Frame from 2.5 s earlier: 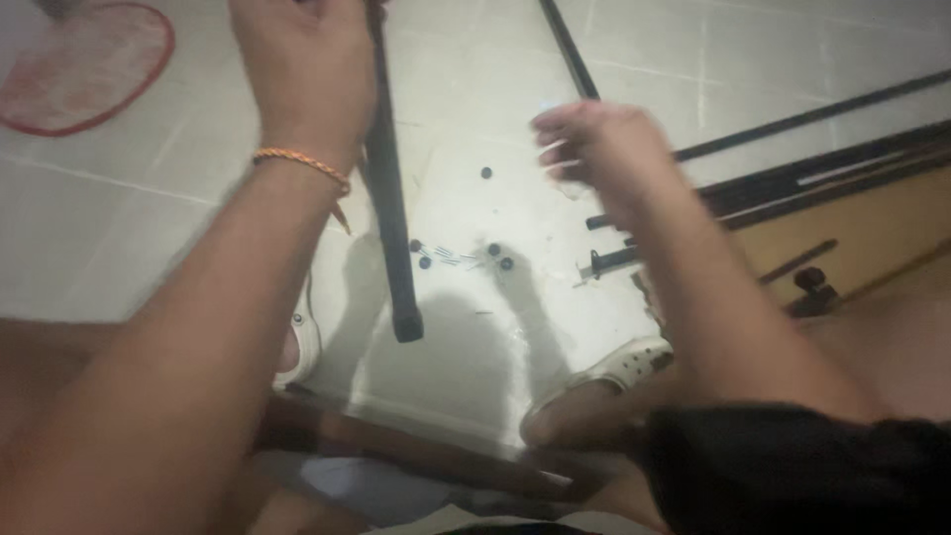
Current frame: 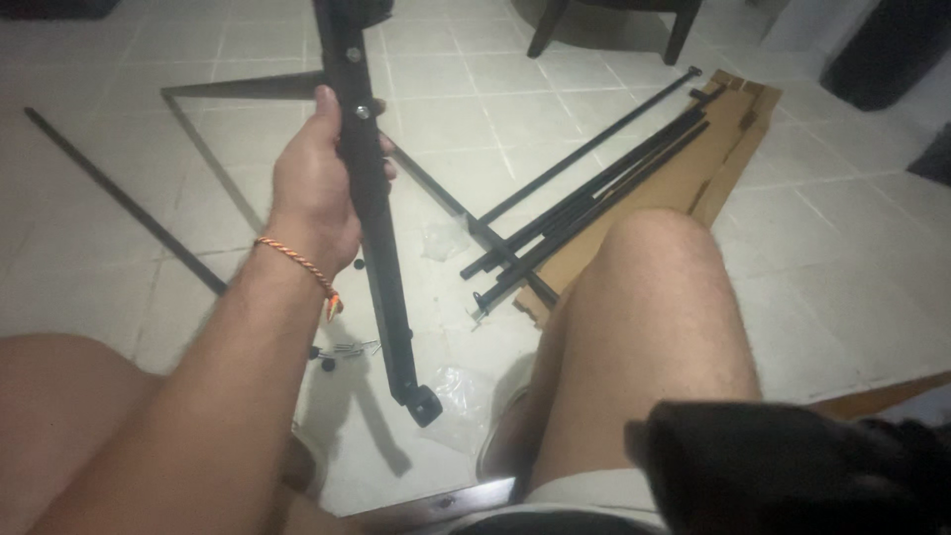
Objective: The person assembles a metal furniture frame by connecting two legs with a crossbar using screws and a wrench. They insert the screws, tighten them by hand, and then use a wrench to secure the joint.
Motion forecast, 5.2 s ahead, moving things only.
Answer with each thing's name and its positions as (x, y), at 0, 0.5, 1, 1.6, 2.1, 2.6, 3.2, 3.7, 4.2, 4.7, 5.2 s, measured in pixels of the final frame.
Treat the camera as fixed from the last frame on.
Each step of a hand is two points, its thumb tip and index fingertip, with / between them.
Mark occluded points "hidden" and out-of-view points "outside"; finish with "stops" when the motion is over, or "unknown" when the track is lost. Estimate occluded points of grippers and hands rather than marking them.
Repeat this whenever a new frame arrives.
black metal frame leg with casters: (367, 186) (357, 183) (334, 193) (336, 194) (331, 189) (332, 195) (327, 190) (336, 164) (338, 176) (361, 207) (367, 188)
small silver wrench: hidden (418, 167) (342, 124) (348, 123) (347, 129) (343, 120) (329, 134) (322, 131) (313, 122) (332, 107) (351, 92)
left hand: (321, 87)/(377, 110) (301, 85)/(365, 109) (258, 81)/(343, 112) (260, 84)/(348, 115) (253, 84)/(344, 111) (255, 82)/(345, 112) (252, 82)/(335, 106) (281, 93)/(337, 86) (286, 94)/(331, 100) (308, 126)/(352, 124) (326, 120)/(361, 124)
right hand: (869, 335)/(861, 343) (461, 184)/(460, 192) (363, 122)/(368, 137) (363, 114)/(365, 129) (366, 133)/(364, 145) (360, 116)/(369, 128) (345, 150)/(349, 167) (317, 173)/(339, 167) (296, 175)/(291, 153) (276, 153)/(283, 133) (334, 58)/(345, 62)

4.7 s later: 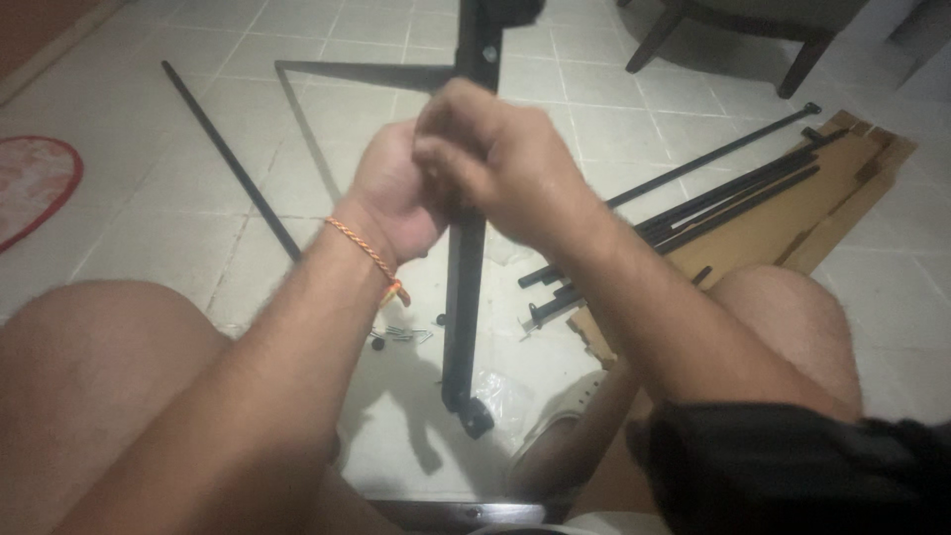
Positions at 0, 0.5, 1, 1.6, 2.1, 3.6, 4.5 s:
black metal frame leg with casters: (471, 208) (481, 190) (479, 187) (479, 181) (477, 182) (474, 193) (472, 196)
small silver wrench: (481, 108) (505, 98) (514, 121) (482, 136) hidden (511, 67) (509, 72)
left hand: (444, 119)/(486, 126) (462, 116)/(494, 127) (453, 98)/(488, 109) (450, 110)/(475, 136) (443, 107)/(472, 114) (451, 66)/(490, 108) (450, 70)/(488, 112)
right hand: (420, 142)/(429, 124) (501, 62)/(507, 67) (539, 116)/(538, 138) (471, 157)/(452, 196) (460, 84)/(434, 85) (534, 59)/(541, 73) (532, 65)/(536, 79)

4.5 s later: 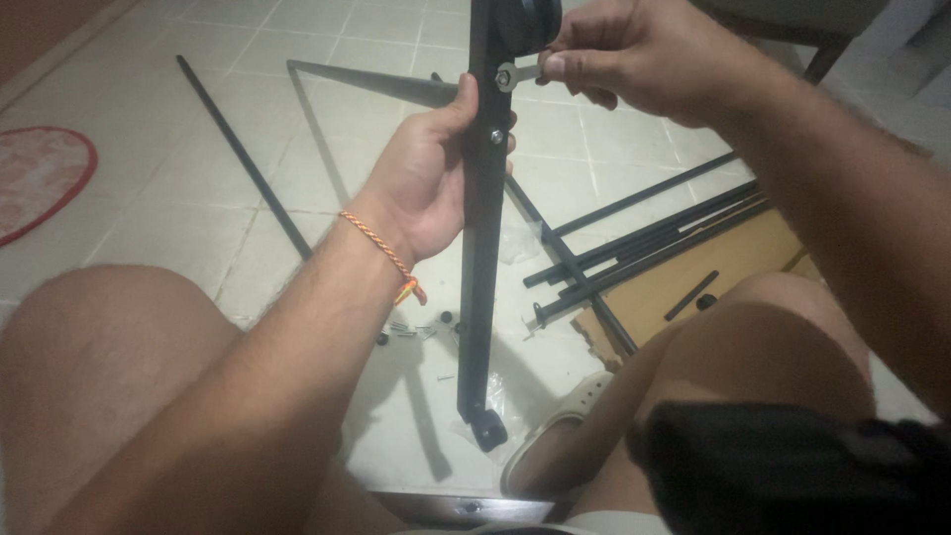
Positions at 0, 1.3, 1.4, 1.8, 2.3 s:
small silver wrench: (525, 73) (491, 97) (489, 99) (497, 71) (513, 134)
left hand: (464, 71)/(502, 115) (447, 61)/(485, 105) (450, 62)/(485, 108) (465, 82)/(499, 112) (461, 68)/(497, 96)
right hand: (549, 66)/(552, 80) (495, 128)/(506, 133) (492, 136)/(503, 141) (466, 100)/(461, 86) (538, 148)/(527, 150)

